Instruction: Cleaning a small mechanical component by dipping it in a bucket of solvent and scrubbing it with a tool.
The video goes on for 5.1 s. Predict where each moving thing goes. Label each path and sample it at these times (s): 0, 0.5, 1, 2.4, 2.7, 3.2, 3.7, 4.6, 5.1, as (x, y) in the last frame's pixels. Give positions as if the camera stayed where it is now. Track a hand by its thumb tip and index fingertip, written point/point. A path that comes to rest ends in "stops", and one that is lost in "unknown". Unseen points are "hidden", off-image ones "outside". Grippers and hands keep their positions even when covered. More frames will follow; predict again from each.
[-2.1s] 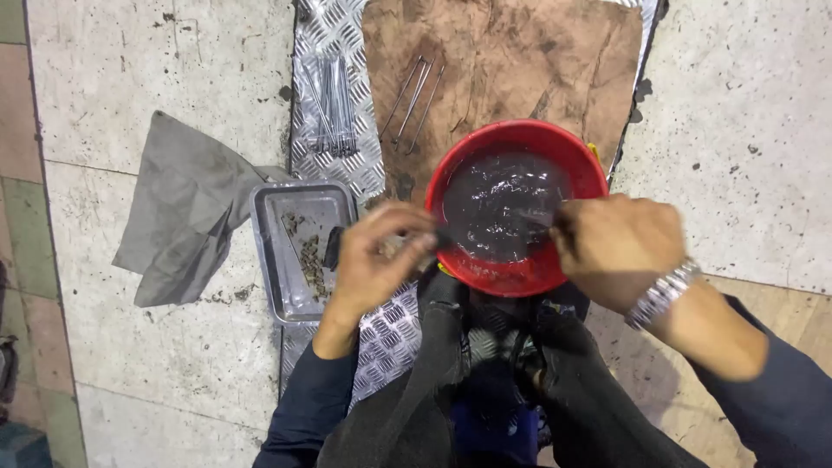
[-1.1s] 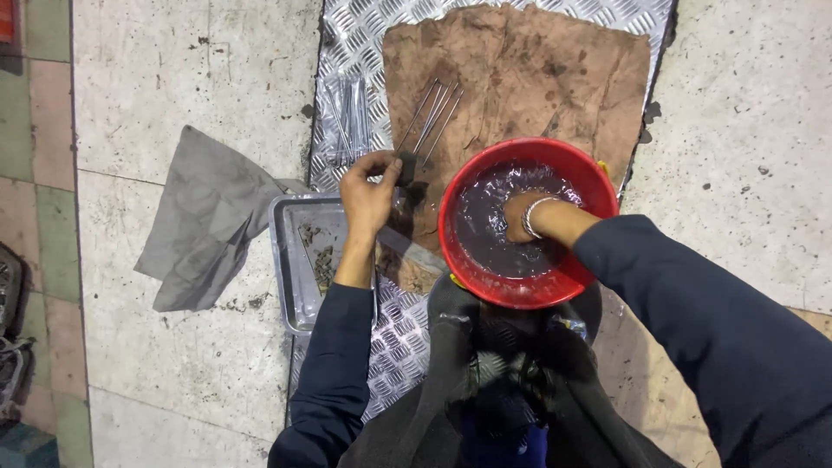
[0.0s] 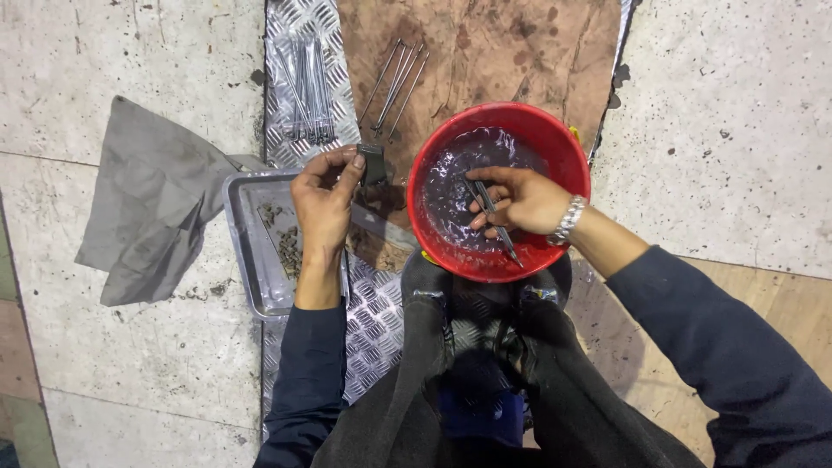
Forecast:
dark sandpaper piece: (372, 165) (390, 187) (428, 202) (459, 218) (464, 207) (477, 214) (449, 191) (470, 198) (427, 149)
thin metal spoke: (495, 222) (503, 197) (492, 195) (470, 204) (477, 196) (462, 207) (451, 210) (455, 191) (452, 198)
left hand: (362, 160)/(355, 157) (383, 185)/(377, 182) (416, 197)/(411, 192) (445, 207)/(446, 197) (444, 207)/(442, 197) (464, 215)/(458, 206) (438, 191)/(433, 184) (454, 193)/(451, 188) (399, 148)/(397, 142)
right hand: (494, 219)/(473, 173) (514, 219)/(506, 183) (513, 226)/(506, 196) (506, 234)/(497, 220) (498, 232)/(489, 230) (490, 237)/(481, 257) (482, 253)/(481, 276) (494, 235)/(489, 264) (490, 247)/(486, 240)

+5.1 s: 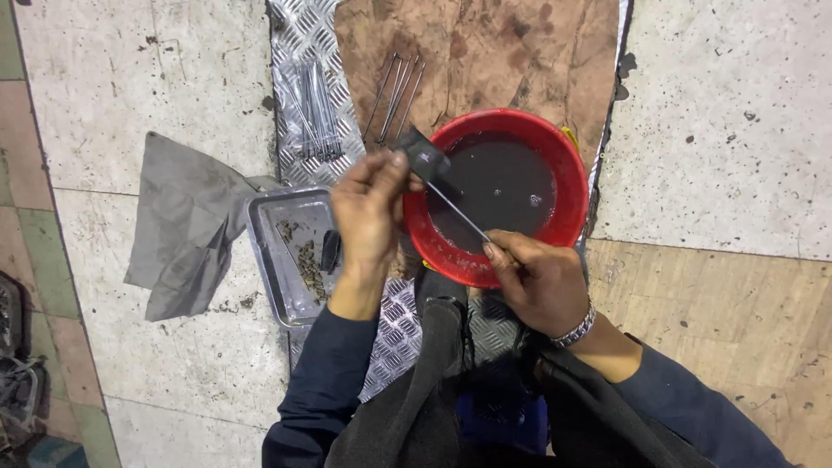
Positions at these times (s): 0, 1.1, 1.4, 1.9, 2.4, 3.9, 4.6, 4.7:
dark sandpaper piece: (422, 156) (477, 208) (475, 211) (416, 161) (454, 201) (417, 166) (429, 176) (464, 214)
thin metal spoke: (449, 203) (448, 193) (447, 198) (442, 208) (441, 198) (433, 205) (431, 194) (430, 190)
left hand: (394, 158)/(394, 151) (460, 210)/(458, 204) (457, 210)/(454, 204) (392, 164)/(392, 160) (436, 199)/(433, 196) (398, 171)/(398, 164) (410, 180)/(415, 179) (444, 209)/(442, 206)
right hand: (489, 250)/(486, 243) (488, 252)/(491, 253) (487, 252)/(490, 261) (483, 253)/(484, 269) (480, 254)/(485, 278) stops

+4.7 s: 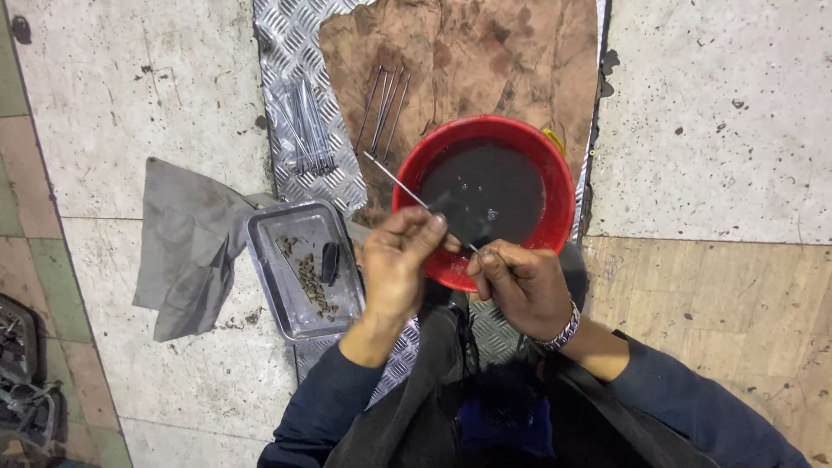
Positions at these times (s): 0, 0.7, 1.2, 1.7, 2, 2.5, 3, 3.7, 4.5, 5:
dark sandpaper piece: (458, 224) (443, 204) (391, 172) (460, 228) (405, 202) (463, 224) (459, 235) (443, 230) (443, 231) (438, 201)
thin metal spoke: (421, 203) (429, 206) (423, 218) (427, 210) (438, 222) (444, 201) (436, 220) (435, 237) (434, 239) (449, 240)
left hand: (437, 220)/(436, 216) (426, 203)/(427, 204) (378, 185)/(382, 182) (412, 215)/(410, 209) (396, 218)/(397, 208) (458, 245)/(453, 235) (442, 231)/(435, 218) (429, 232)/(426, 225) (430, 228)/(424, 220) (419, 196)/(419, 192)
right hand: (480, 251)/(474, 285) (486, 245)/(477, 285) (470, 260)/(470, 278) (464, 262)/(464, 271) (473, 252)/(465, 258) (473, 260)/(463, 273) (465, 275)/(467, 280) (585, 406)/(543, 328) (505, 337)/(474, 326) (477, 289)/(471, 279)

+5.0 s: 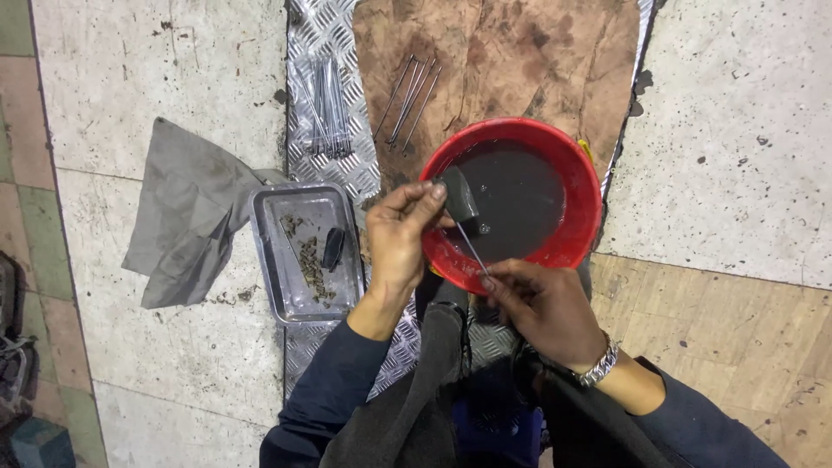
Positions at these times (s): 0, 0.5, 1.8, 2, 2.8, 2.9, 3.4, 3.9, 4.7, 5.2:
dark sandpaper piece: (456, 195) (493, 227) (467, 193) (485, 215) (459, 187) (466, 192) (461, 193) (464, 190) (489, 225) (504, 294)
thin metal spoke: (464, 235) (471, 220) (469, 224) (471, 219) (467, 227) (466, 224) (464, 227) (464, 218) (468, 207) (550, 242)
left hand: (439, 188)/(438, 185) (475, 224)/(470, 219) (451, 194)/(446, 187) (465, 208)/(460, 203) (440, 187)/(437, 184) (448, 191)/(445, 189) (443, 192)/(439, 190) (447, 193)/(446, 190) (475, 223)/(469, 215) (498, 290)/(495, 290)
right hand: (487, 286)/(482, 276) (501, 274)/(500, 265) (497, 266)/(504, 299) (497, 265)/(504, 297) (493, 275)/(495, 295) (491, 274)/(491, 291) (491, 277)/(491, 289) (496, 266)/(496, 293) (487, 272)/(485, 291) (611, 190)/(608, 188)

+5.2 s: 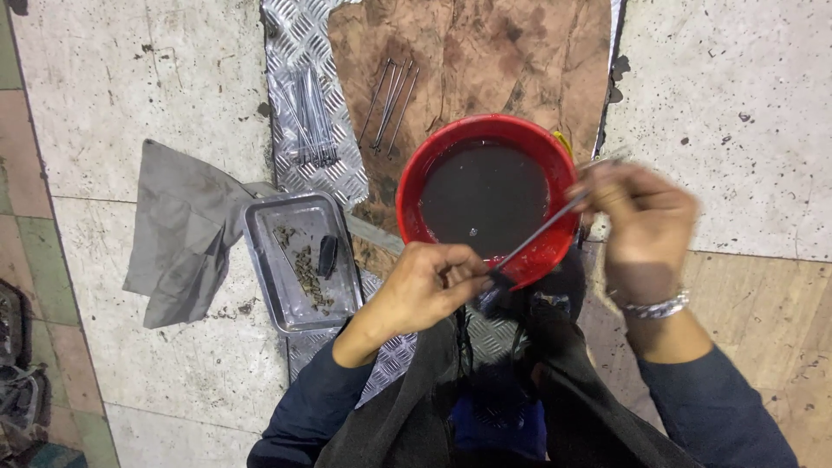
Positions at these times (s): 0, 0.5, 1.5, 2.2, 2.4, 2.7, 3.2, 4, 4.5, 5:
dark sandpaper piece: (493, 289) (447, 260) (376, 160) (366, 186) (374, 188) (386, 199) (452, 221) stops
thin metal spoke: (536, 234) (460, 231) (393, 109) stops
thin metal spoke: hidden hidden hidden hidden hidden (517, 198) (471, 192) (461, 191) (457, 190) (458, 197)
left hand: (486, 286)/(484, 285) (440, 259)/(437, 247) (365, 158)/(360, 156) (354, 183)/(350, 183) (364, 192)/(359, 189) (377, 199)/(372, 195) (434, 220)/(433, 210) stops
right hand: (591, 178)/(588, 176) (481, 205)/(476, 199) (477, 206)/(472, 178) (500, 223)/(506, 215) (517, 222)/(502, 198) (536, 225)/(522, 183) (508, 240)/(493, 216) (493, 242)/(487, 231) (489, 245)/(484, 236) (486, 246)/(479, 239)

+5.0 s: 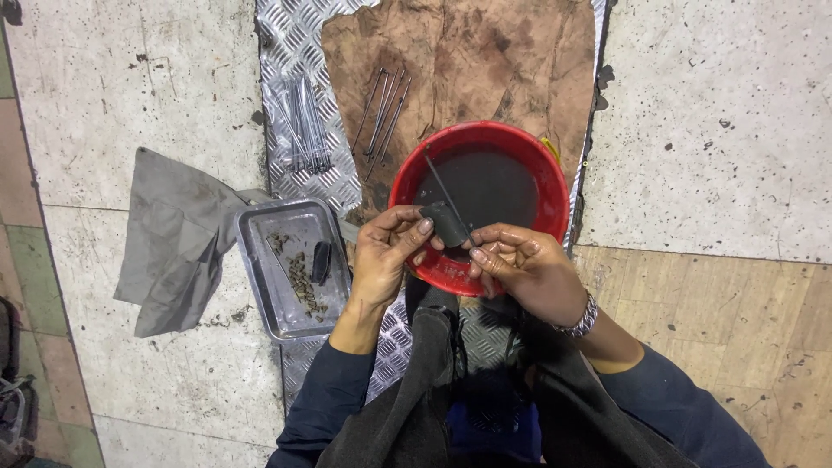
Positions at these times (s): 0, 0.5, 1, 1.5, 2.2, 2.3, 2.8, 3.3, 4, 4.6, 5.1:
dark sandpaper piece: (445, 224) (447, 229) (446, 232) (463, 229) (432, 184) (445, 190) (444, 183) (462, 207) (436, 178) stops
thin metal spoke: (450, 202) (448, 191) (437, 201) (445, 196) (437, 220) (436, 206) (436, 199) (442, 201) (434, 200) stops
left hand: (427, 224)/(428, 215) (431, 230)/(432, 217) (428, 232)/(431, 220) (459, 238)/(450, 221) (422, 189)/(415, 186) (438, 199)/(430, 195) (433, 189)/(424, 187) (454, 212)/(446, 212) (424, 183)/(417, 182) (422, 185)/(417, 186) (417, 185)/(412, 186)
right hand: (478, 250)/(471, 242) (481, 252)/(473, 238) (474, 260)/(469, 242) (467, 257)/(470, 273) (461, 263)/(461, 264) (466, 257)/(466, 263) (471, 251)/(468, 268) (475, 246)/(473, 270) (471, 252)/(474, 284) (478, 246)/(477, 277) (472, 250)/(475, 275)

